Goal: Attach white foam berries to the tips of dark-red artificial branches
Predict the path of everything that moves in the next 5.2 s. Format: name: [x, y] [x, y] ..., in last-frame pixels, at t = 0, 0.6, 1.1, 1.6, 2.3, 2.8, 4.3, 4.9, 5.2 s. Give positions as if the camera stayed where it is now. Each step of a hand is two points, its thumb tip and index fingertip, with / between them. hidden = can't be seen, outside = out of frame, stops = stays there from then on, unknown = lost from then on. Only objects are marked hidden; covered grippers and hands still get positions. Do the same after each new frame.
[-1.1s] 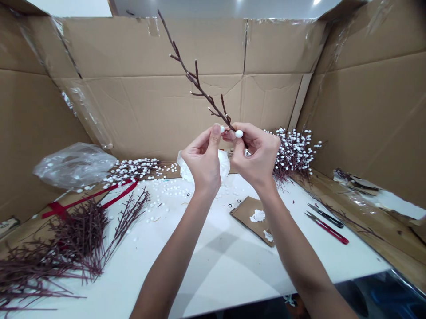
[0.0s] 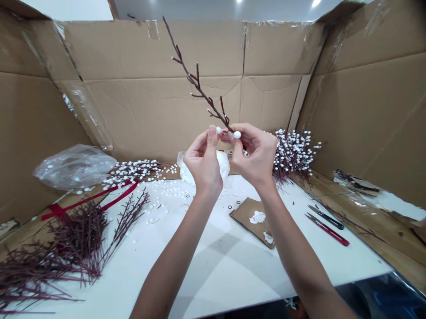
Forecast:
dark-red artificial branch: [211, 103] [211, 104] [212, 104] [210, 104] [209, 102] [209, 103] [211, 103] [219, 120] [222, 120]
white foam berry: [218, 130] [221, 131] [221, 131] [219, 131] [217, 130] [218, 130] [222, 130] [217, 138] [221, 142]
left hand: [216, 128]/[221, 133] [221, 130]/[224, 131] [219, 131]/[225, 133] [217, 131]/[221, 133] [214, 128]/[219, 130] [215, 129]/[217, 129] [221, 129]/[222, 129] [219, 133]/[220, 135] [224, 137]/[226, 138]
right hand: [235, 139]/[224, 135] [235, 140]/[225, 135] [235, 140]/[223, 136] [230, 139]/[222, 135] [224, 136]/[223, 134] [226, 137]/[221, 133] [227, 139]/[222, 136] [235, 141]/[225, 130] [223, 144]/[217, 131]

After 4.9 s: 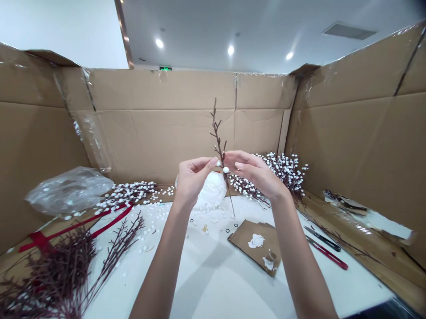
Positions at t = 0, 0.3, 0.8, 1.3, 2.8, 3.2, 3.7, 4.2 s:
dark-red artificial branch: [220, 149] [222, 149] [235, 146] [235, 141] [242, 137] [236, 141] [239, 138] [234, 137]
left hand: [220, 160]/[220, 161] [224, 163]/[225, 163] [219, 168]/[228, 167] [239, 197]/[240, 196] [248, 203]/[251, 194] [215, 211]/[216, 213] [220, 217]/[219, 217] [216, 154]/[218, 155]
right hand: [234, 166]/[225, 157] [224, 169]/[219, 158] [227, 164]/[229, 160] [229, 158]/[232, 156] [237, 152]/[239, 157] [234, 157]/[236, 163] [236, 155]/[239, 163] [233, 159]/[239, 166]

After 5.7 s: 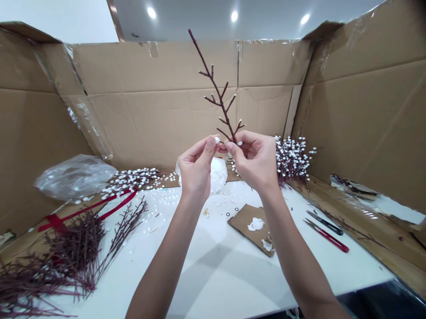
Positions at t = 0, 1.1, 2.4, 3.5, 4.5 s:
right hand: [227, 145]/[229, 153] [227, 145]/[235, 156] [225, 143]/[226, 150] [227, 143]/[232, 151] [220, 141]/[222, 148]

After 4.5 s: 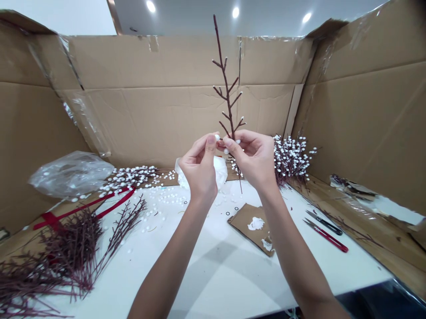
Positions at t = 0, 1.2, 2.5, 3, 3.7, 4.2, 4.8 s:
dark-red artificial branch: [230, 107] [229, 108] [230, 108] [228, 109] [248, 116] [231, 122] [247, 122]
white foam berry: [217, 137] [219, 138] [220, 139] [219, 137] [233, 125] [236, 122] [257, 132]
left hand: [215, 137]/[219, 137] [218, 139]/[221, 138] [220, 140]/[222, 138] [218, 139]/[221, 138] [238, 165]/[225, 140] [237, 168]/[236, 170] [244, 175]/[244, 176]
right hand: [222, 139]/[224, 146] [226, 142]/[225, 147] [226, 143]/[223, 145] [226, 144]/[223, 147] [235, 133]/[234, 135] [231, 134]/[236, 131] [242, 128]/[242, 132]

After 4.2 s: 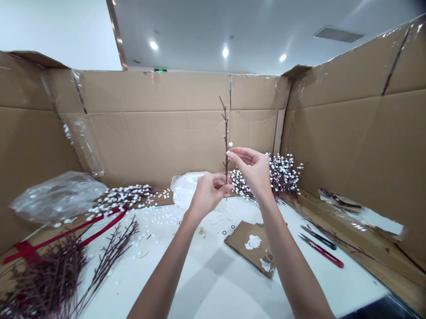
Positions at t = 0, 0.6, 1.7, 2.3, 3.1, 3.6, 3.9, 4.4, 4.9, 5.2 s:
dark-red artificial branch: [226, 144] [240, 145] [244, 134] [242, 135] [240, 136] [230, 143] [228, 139] [217, 144] stops
white foam berry: [231, 144] [249, 153] [256, 152] [255, 152] [254, 151] [245, 156] [242, 158] [236, 164] stops
white foam berry: hidden hidden hidden hidden hidden [215, 168] [203, 160] stops
white foam berry: hidden hidden hidden hidden hidden [216, 173] [206, 164] stops
left hand: [234, 186]/[233, 187] [240, 191]/[240, 192] [220, 224]/[220, 221] [222, 215]/[226, 213] [229, 210]/[223, 217] [218, 171]/[216, 166] [206, 162]/[204, 157] stops
right hand: [227, 155]/[231, 152] [236, 150]/[237, 153] [239, 149]/[240, 153] [239, 148]/[238, 153] [237, 150]/[240, 157] [227, 158]/[232, 164] [223, 160]/[226, 163] [217, 161]/[225, 169] [216, 163]/[219, 167] [217, 164]/[220, 168]

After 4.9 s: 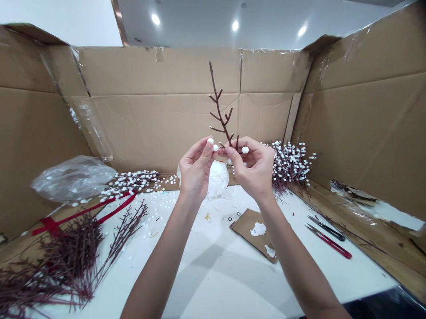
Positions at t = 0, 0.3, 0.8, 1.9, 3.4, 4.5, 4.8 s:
left hand: [213, 143]/[209, 140] [214, 144]/[210, 140] [218, 146]/[211, 142] stops

